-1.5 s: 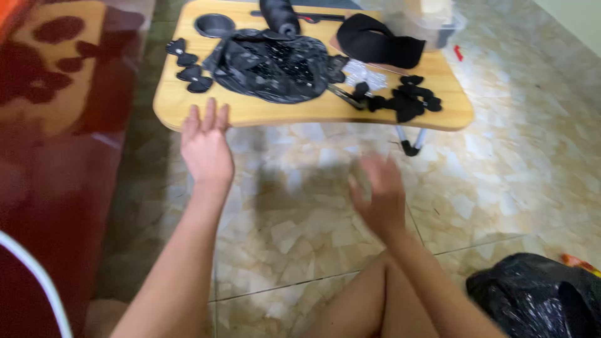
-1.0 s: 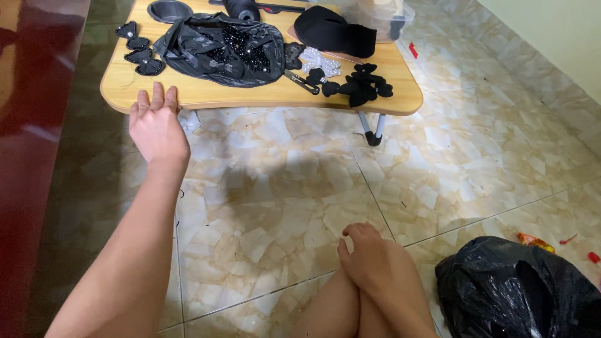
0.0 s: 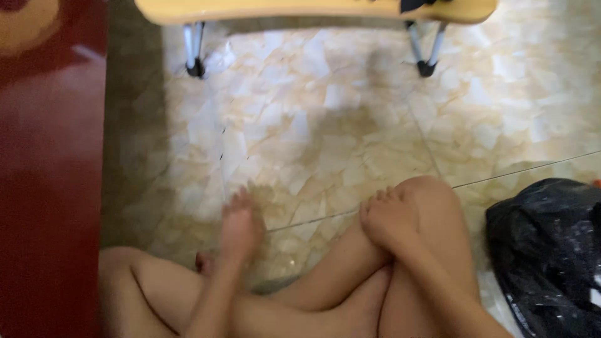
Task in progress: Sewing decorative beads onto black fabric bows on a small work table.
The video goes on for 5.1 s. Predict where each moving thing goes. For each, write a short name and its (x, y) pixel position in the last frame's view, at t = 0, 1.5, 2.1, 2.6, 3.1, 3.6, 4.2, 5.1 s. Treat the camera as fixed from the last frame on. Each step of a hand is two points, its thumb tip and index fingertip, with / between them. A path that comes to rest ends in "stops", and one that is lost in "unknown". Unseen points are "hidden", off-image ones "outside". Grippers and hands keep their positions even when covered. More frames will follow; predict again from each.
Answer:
wooden folding lap table: (315, 6) (315, 6) (315, 6) (315, 6) (322, 64) (317, 78) (312, 85) (314, 96)
left hand: (257, 217)/(250, 197) (298, 264)/(269, 217) (297, 270)/(268, 224) (302, 259)/(268, 228) (239, 103)/(235, 119) (227, 129)/(213, 136) (228, 139)/(219, 147) (233, 149)/(229, 159)
right hand: (364, 205)/(373, 201) (372, 186)/(385, 178) (371, 188)/(385, 181) (379, 187)/(384, 176) (419, 121)/(421, 116) (424, 138)/(426, 129) (423, 136)/(426, 134) (432, 144)/(436, 146)

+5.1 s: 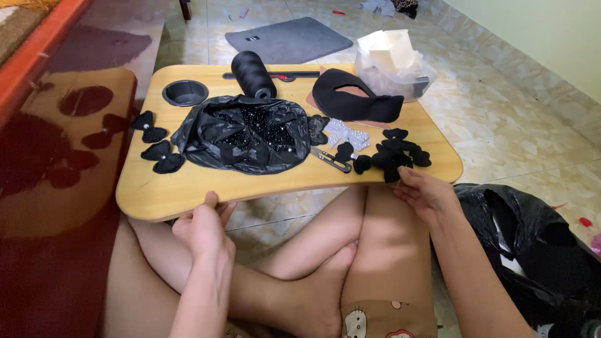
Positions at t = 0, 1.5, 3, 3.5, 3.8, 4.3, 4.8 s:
wooden folding lap table: (286, 131) (293, 118) stops
sewing needle: hidden hidden (281, 126) (288, 126) (292, 127) (294, 128) (297, 127)
left hand: (206, 190)/(203, 201) (321, 154)/(322, 141) (281, 138)/(285, 120) (288, 138)/(293, 119) (290, 140)/(297, 123) (292, 140)/(297, 127) (293, 139)/(299, 128)
right hand: (400, 168)/(403, 169) (318, 145)/(323, 141) (300, 112)/(292, 115) (294, 126)/(292, 127) (297, 125)/(293, 126) stops

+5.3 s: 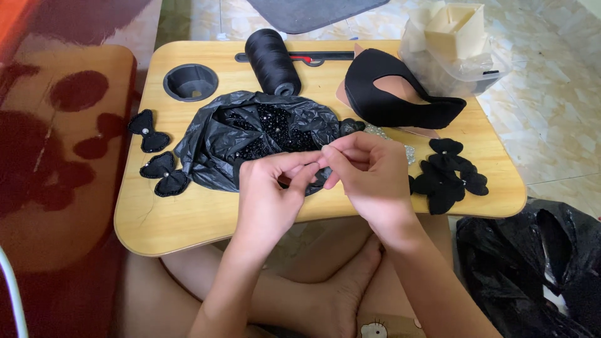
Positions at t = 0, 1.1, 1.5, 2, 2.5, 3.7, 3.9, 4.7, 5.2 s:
sewing needle: (321, 156) hidden hidden hidden hidden hidden hidden (378, 107) (379, 99)
red needle threader: hidden hidden hidden hidden hidden (398, 155) (397, 152) (390, 137) (397, 135)
left hand: (311, 168)/(323, 159) (275, 119)/(286, 120) (311, 115)/(303, 118) (334, 116)/(335, 109) (386, 142)/(386, 131) (306, 113)/(304, 113) (341, 122)/(344, 128) (338, 139)/(342, 146) (362, 133)/(361, 121)
right hand: (323, 150)/(319, 153) (363, 150)/(350, 145) (395, 146)/(386, 127) (380, 147)/(370, 137) (348, 153)/(348, 124) (373, 153)/(369, 148) (362, 134)/(357, 150) (365, 132)/(361, 141) (369, 132)/(369, 138)

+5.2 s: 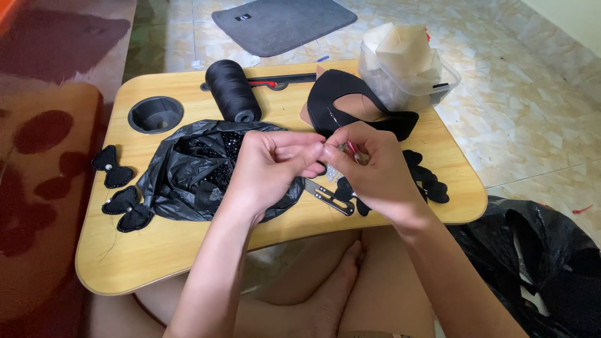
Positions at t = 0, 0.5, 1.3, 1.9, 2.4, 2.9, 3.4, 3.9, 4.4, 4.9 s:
sewing needle: (332, 117) (338, 114) (330, 106) hidden hidden hidden (306, 127) (306, 126) (304, 131) (303, 136)
red needle threader: (353, 149) (362, 148) (354, 142) (348, 145) (342, 148) (324, 140) (320, 144) (323, 147) (317, 131) (313, 138)
left hand: (320, 150)/(320, 139) (321, 162)/(321, 152) (321, 157)/(319, 147) (292, 129)/(291, 125) (296, 133)/(294, 127) (296, 134)/(294, 126) (294, 134)/(292, 121) (299, 133)/(293, 121) (275, 145)/(284, 125) (295, 139)/(293, 118)
right hand: (327, 149)/(327, 155) (329, 142)/(332, 150) (322, 139)/(324, 144) (320, 138)/(318, 131) (304, 134)/(305, 128) (304, 140)/(307, 128) (302, 145)/(302, 132) (307, 146)/(307, 138) (319, 131)/(310, 126) (310, 137)/(308, 132)

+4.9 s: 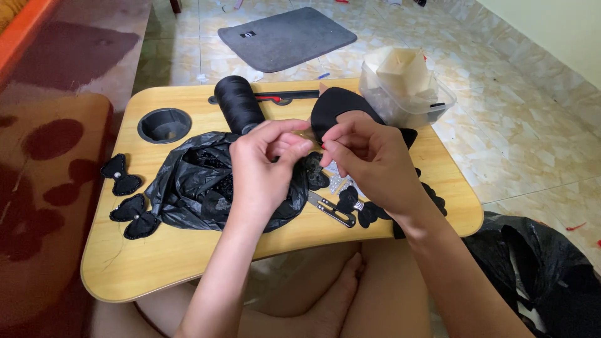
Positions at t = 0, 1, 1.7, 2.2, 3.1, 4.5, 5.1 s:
sewing needle: (315, 143) (254, 129) hidden hidden (306, 124) hidden hidden
left hand: (307, 145)/(306, 125) (249, 125)/(249, 117) (165, 125)/(168, 122) (212, 123)/(215, 121) (304, 120)/(300, 113) (240, 122)/(238, 115) (259, 139)/(259, 135)
right hand: (323, 143)/(321, 139) (351, 159)/(343, 157) (306, 132)/(309, 128) (261, 130)/(265, 129) (305, 137)/(302, 138) (347, 123)/(340, 127) (303, 132)/(299, 136)

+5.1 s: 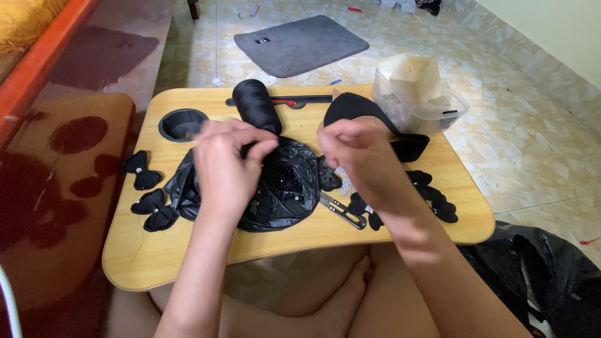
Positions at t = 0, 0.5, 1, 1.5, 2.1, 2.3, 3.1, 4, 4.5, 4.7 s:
black thread spool: (256, 107) (256, 107) (256, 107) (256, 107) (256, 107) (256, 107) (256, 107) (264, 114) (223, 94) (214, 92)
sewing needle: hidden (247, 130) (259, 138) (272, 147) (263, 154) (242, 152) hidden hidden (200, 144) (201, 140)
left hand: (273, 143)/(273, 140) (235, 129)/(241, 129) (256, 135)/(258, 133) (268, 145)/(274, 150) (256, 155)/(265, 152) (236, 157)/(237, 147) (191, 147)/(192, 141) (185, 151)/(186, 147) (196, 146)/(198, 144) (198, 144)/(201, 140)
right hand: (317, 138)/(313, 141) (330, 180)/(333, 185) (298, 197)/(297, 192) (274, 153)/(270, 153) (295, 163)/(290, 167) (285, 157)/(284, 166) (339, 177)/(342, 193) (283, 134)/(310, 136) (224, 124)/(255, 120) (226, 118)/(244, 110)

